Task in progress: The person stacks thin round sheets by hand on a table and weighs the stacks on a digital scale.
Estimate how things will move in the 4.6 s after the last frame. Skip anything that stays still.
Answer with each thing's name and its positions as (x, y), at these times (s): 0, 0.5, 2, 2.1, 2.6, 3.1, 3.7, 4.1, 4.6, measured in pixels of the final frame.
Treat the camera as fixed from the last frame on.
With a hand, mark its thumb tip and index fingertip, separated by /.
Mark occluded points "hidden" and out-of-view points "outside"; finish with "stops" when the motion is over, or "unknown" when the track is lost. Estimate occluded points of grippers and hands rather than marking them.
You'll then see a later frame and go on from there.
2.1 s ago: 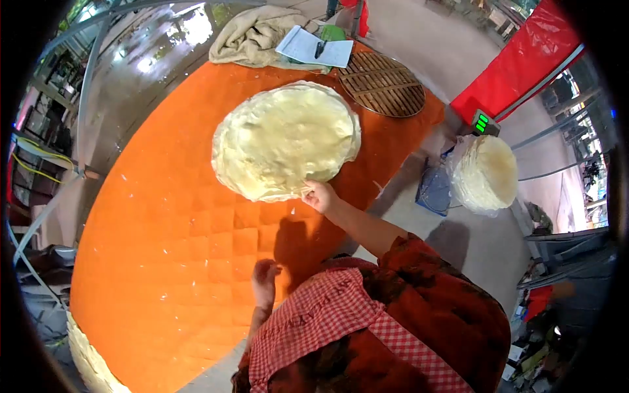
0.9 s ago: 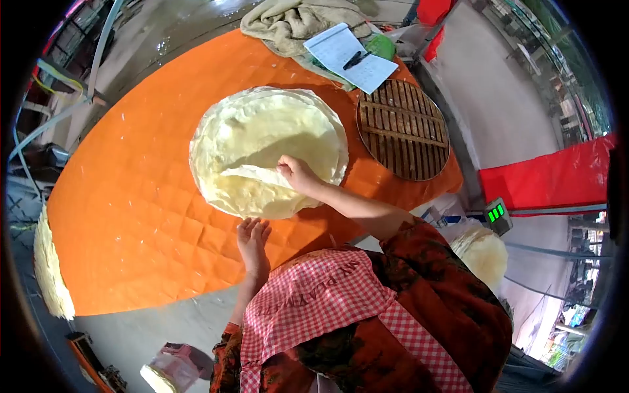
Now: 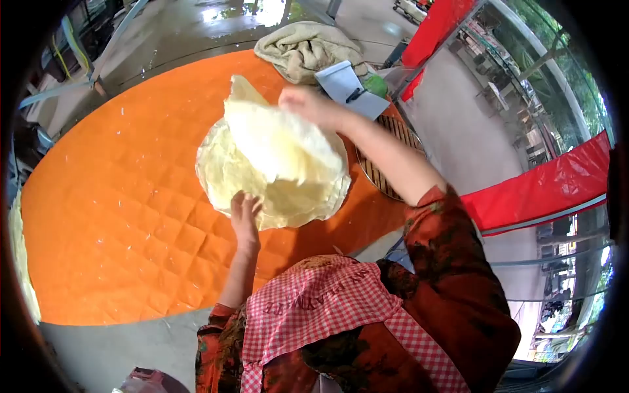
thin round pale sheet: (280, 142) (238, 166) (309, 64) (283, 70) (263, 166) (274, 107) (270, 160) (268, 139) (271, 154)
bunch of thin round pale sheets: (275, 157) (248, 171) hidden (266, 170) (265, 170) (268, 174) (272, 170) (271, 175) (273, 170)
left hand: (247, 198)/(242, 193) (237, 208)/(216, 199) unknown
right hand: (281, 106)/(283, 113) (248, 204)/(251, 191) (307, 46)/(291, 40) (282, 79)/(275, 73) (271, 212)/(254, 197) (305, 102)/(296, 103) (297, 199)/(286, 190) (305, 143)/(303, 145) (296, 188)/(289, 187)

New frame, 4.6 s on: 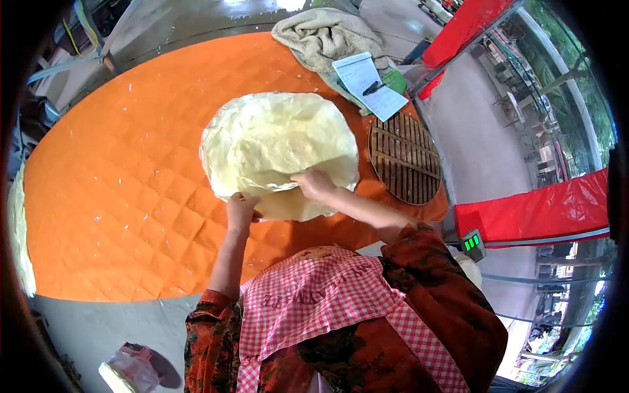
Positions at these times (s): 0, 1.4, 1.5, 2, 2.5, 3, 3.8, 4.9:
thin round pale sheet: (278, 142) (275, 85) (270, 100) (259, 147) (259, 137) (259, 146) (282, 81) (265, 32)
bunch of thin round pale sheets: (279, 159) (267, 161) (266, 171) (263, 160) (264, 176) (261, 157) (266, 162) (261, 157)
left hand: (254, 198)/(250, 196) (231, 204)/(230, 205) (236, 203)/(236, 205) (241, 202)/(241, 202) (227, 199)/(239, 198) (238, 203)/(238, 200) (245, 200)/(241, 195) (241, 200)/(244, 199)
right hand: (302, 181)/(295, 179) (303, 105)/(302, 109) (278, 146)/(278, 150) (267, 191)/(262, 189) (268, 170)/(268, 171) (266, 195)/(260, 187) (310, 48)/(309, 47) (286, 85)/(273, 81)

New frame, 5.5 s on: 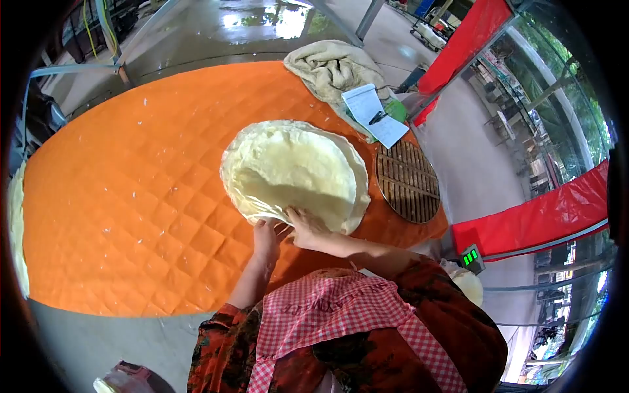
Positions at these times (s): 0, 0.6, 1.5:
thin round pale sheet: (289, 177) (299, 169) (292, 191)
left hand: (275, 216)/(279, 212) (230, 209)/(264, 198) (268, 235)/(263, 222)
right hand: (292, 230)/(290, 210) (312, 219)/(301, 209) (320, 152)/(319, 140)

